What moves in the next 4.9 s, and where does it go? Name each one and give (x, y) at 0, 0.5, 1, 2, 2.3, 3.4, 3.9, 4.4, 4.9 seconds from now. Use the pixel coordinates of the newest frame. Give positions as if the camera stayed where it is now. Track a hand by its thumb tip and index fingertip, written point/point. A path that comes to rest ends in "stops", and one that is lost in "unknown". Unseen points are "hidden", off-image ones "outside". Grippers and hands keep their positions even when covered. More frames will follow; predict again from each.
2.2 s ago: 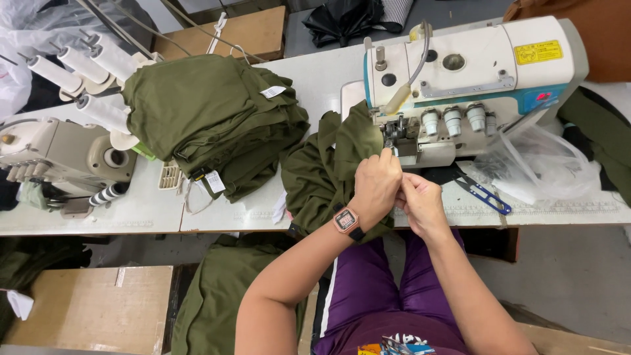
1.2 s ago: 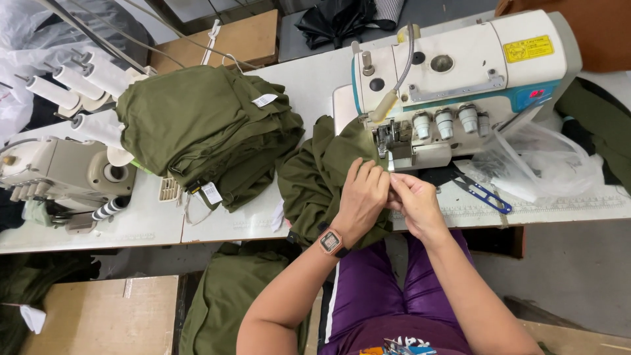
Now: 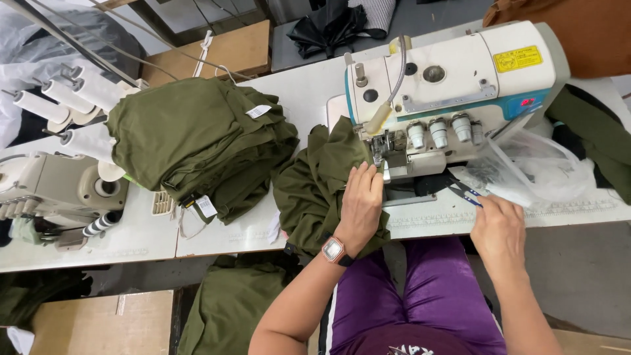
olive green garment: (320, 185) (317, 185) (307, 194) (318, 227) (308, 224) (303, 224) (307, 228) (319, 218) (331, 212)
blue thread snips: (471, 196) (480, 195) (381, 176) (480, 197) stops
left hand: (370, 183)/(378, 180) (364, 164)/(370, 150) (353, 166)/(349, 161) (317, 224)/(316, 212) (304, 233)/(299, 210) (288, 276)/(259, 252) (367, 317)/(352, 274) (336, 244)/(334, 245) (322, 204)/(321, 209)
right hand: (482, 211)/(481, 197) (494, 213)/(488, 206) (387, 185)/(387, 171) (364, 239)/(362, 239) (371, 234)/(361, 227) (337, 241)/(334, 250) (350, 297)/(347, 303) (373, 278)/(373, 283) (370, 220)/(374, 220)

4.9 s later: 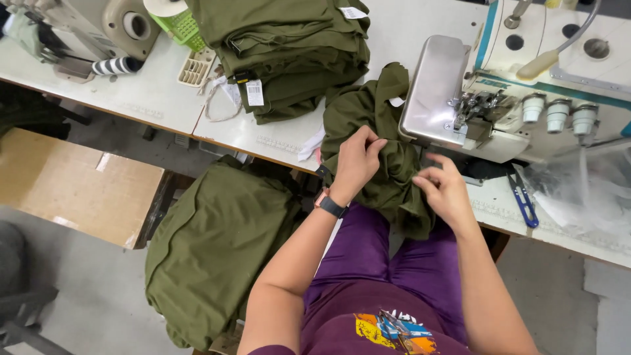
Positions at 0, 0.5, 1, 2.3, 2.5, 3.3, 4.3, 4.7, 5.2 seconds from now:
olive green garment: (383, 153) (371, 155) (371, 155) (380, 131) (386, 126) (394, 118) (382, 143) (385, 142) (379, 142)
left hand: (382, 140)/(378, 146) (339, 148)/(337, 150) (396, 207)/(403, 215) (416, 147)/(416, 148) (427, 142)/(428, 144) (433, 135)/(444, 130) (417, 178)/(425, 172) (418, 184)/(421, 180) (391, 178)/(391, 176)
right hand: (415, 178)/(418, 179) (398, 166)/(403, 169) (402, 216)/(402, 220) (434, 152)/(435, 153) (442, 153)/(445, 153) (450, 143)/(454, 144) (422, 183)/(417, 182) (426, 185)/(420, 184) (418, 182)/(412, 182)

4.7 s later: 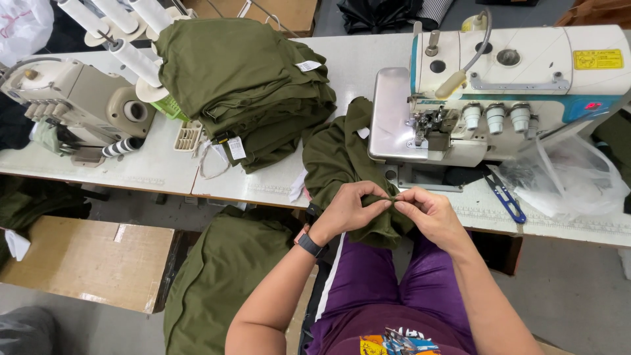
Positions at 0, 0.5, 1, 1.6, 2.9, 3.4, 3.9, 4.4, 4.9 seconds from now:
olive green garment: (350, 170) (348, 171) (364, 167) (370, 159) (379, 146) (381, 162) (383, 161) (381, 159) (376, 169)
left hand: (387, 202)/(389, 198) (365, 201)/(365, 199) (404, 136)/(402, 134) (414, 110)/(410, 102) (368, 155)/(377, 145) (371, 185)/(374, 179) (394, 167)/(392, 150) (375, 185)/(388, 177) (370, 185)/(359, 180)
right hand: (397, 201)/(392, 202) (392, 200)/(387, 200) (418, 166)/(417, 165) (426, 150)/(429, 146) (426, 167)/(443, 164) (460, 174)/(469, 167) (472, 162)/(469, 151) (399, 159)/(397, 149) (385, 184)/(386, 168)

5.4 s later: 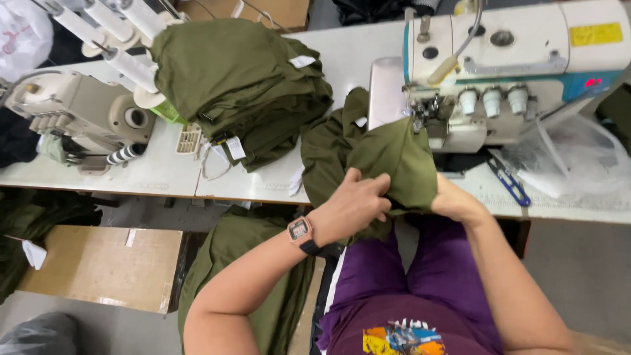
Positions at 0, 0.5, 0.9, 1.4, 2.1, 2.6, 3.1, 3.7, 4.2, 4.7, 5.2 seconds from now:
olive green garment: (370, 163) (370, 162) (370, 162) (371, 160) (379, 173) (356, 141) (355, 149) (347, 151) (364, 156) (367, 156) (360, 147)
left hand: (387, 220)/(377, 211) (377, 207)/(369, 208) (383, 210)/(374, 212) (384, 202)/(376, 205) (387, 179)/(385, 176) (392, 88)/(398, 93) (389, 88)/(394, 92) (369, 98)/(374, 103) (404, 227)/(405, 229) (400, 233)/(398, 235) (416, 161)/(413, 161)
right hand: (397, 201)/(396, 181) (423, 204)/(413, 199) (396, 200)/(396, 194) (398, 216)/(404, 208) (418, 188)/(418, 179) (339, 144)/(344, 120) (396, 146)/(391, 139) (386, 141)/(394, 125) (417, 174)/(411, 184) (413, 177)/(415, 178) (420, 170)/(414, 154)

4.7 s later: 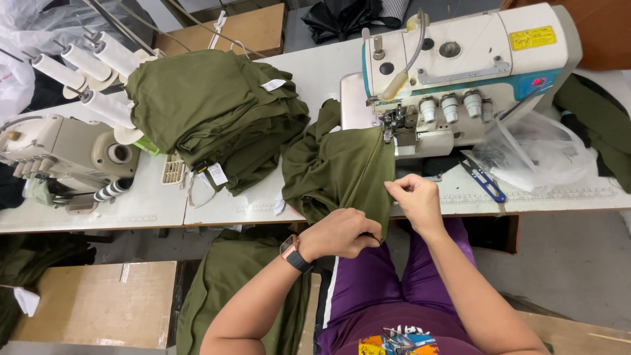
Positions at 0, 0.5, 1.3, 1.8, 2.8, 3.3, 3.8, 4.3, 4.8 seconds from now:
olive green garment: (340, 170) (334, 161) (328, 160) (340, 166) (338, 163) (333, 158) (329, 155) stops
left hand: (378, 242)/(376, 244) (387, 170)/(384, 171) (391, 166)/(387, 168) (382, 218)/(385, 224) (386, 214)/(388, 214) (383, 187)/(388, 185) (386, 163)/(387, 164) (388, 164)/(384, 163) (383, 154)/(383, 149)
right hand: (388, 185)/(390, 186) (394, 178)/(387, 163) (393, 158)/(397, 158) (398, 164)/(402, 161) (393, 175)/(388, 166) (393, 172)/(385, 168) (399, 160)/(377, 164) (379, 177)/(374, 165) (387, 172)/(382, 157)

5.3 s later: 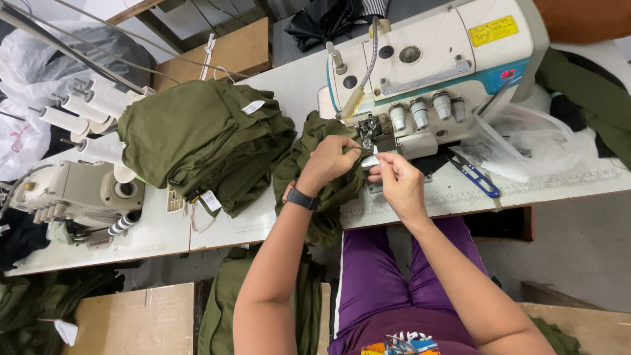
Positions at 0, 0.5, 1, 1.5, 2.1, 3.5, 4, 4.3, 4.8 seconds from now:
olive green garment: (320, 176) (316, 171) (313, 172) (312, 175) (312, 172) (315, 183) (324, 183) (307, 196) (295, 203)
left hand: (360, 151)/(361, 150) (370, 177)/(371, 161) (368, 180)/(369, 154) (370, 174)/(368, 159) (370, 182)/(369, 182) (347, 225)/(358, 227) (298, 209)/(305, 219) (274, 214)/(271, 221) (264, 213)/(256, 212)
right hand: (383, 163)/(375, 154) (374, 191)/(366, 181) (379, 189)/(371, 182) (386, 190)/(380, 181) (369, 197)/(361, 183) (343, 216)/(341, 206) (385, 195)/(375, 196) (344, 206)/(333, 208) (312, 206)/(311, 206)

